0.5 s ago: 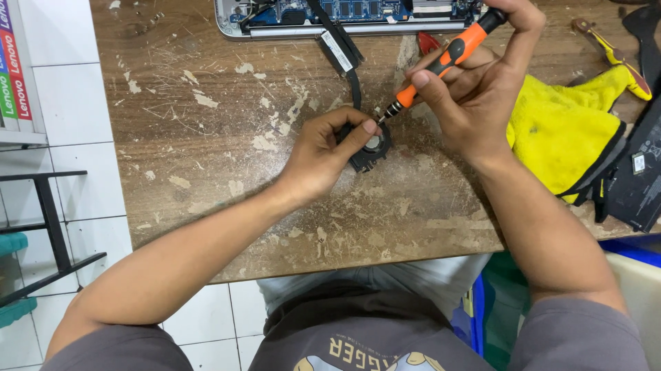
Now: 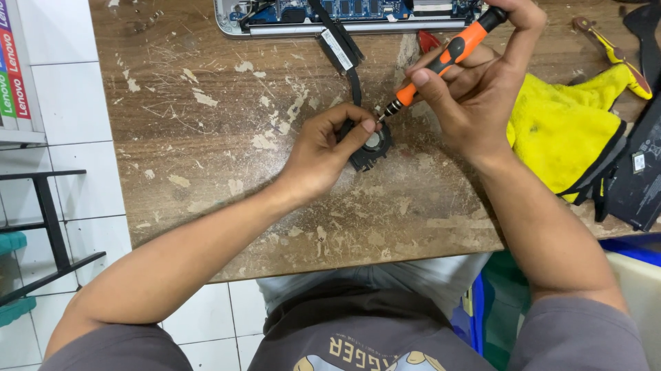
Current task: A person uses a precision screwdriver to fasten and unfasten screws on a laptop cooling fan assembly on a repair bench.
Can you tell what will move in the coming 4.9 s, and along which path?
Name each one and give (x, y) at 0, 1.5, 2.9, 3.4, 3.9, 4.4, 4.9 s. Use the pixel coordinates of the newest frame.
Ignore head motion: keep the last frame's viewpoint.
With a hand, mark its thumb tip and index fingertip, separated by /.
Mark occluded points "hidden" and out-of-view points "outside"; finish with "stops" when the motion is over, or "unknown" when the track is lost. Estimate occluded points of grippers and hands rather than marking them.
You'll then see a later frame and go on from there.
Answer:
orange and black precision screwdriver: (446, 60) (438, 69) (459, 54) (454, 55) stops
left hand: (372, 128)/(376, 131) (367, 125)/(372, 123) (362, 121)/(365, 110) (362, 123)/(364, 109) (361, 124)/(362, 110) (379, 156)/(362, 103) (372, 154)/(365, 110)
right hand: (416, 66)/(489, 15) (402, 99)/(478, 34) (430, 73)/(538, 11) (426, 73)/(526, 6) (425, 73)/(526, 5) (424, 75)/(523, 10) (425, 73)/(527, 11)

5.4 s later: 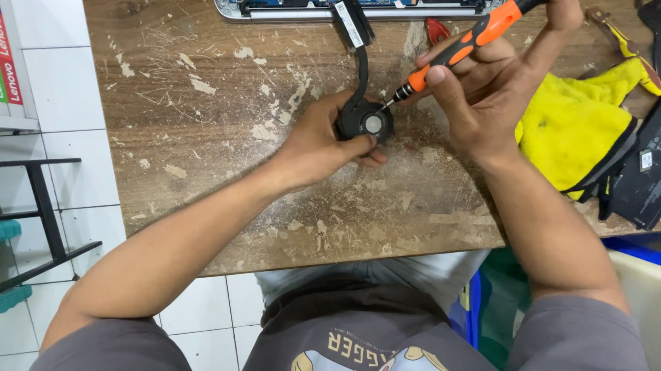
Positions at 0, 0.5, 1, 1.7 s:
orange and black precision screwdriver: (465, 45) (462, 49) (462, 50) (436, 85)
left hand: (378, 143)/(383, 109) (367, 112)/(385, 115) (368, 114)/(381, 121) (372, 125)/(388, 109)
right hand: (435, 67)/outside (429, 71)/(541, 3) (427, 74)/(539, 5) (400, 105)/(488, 66)

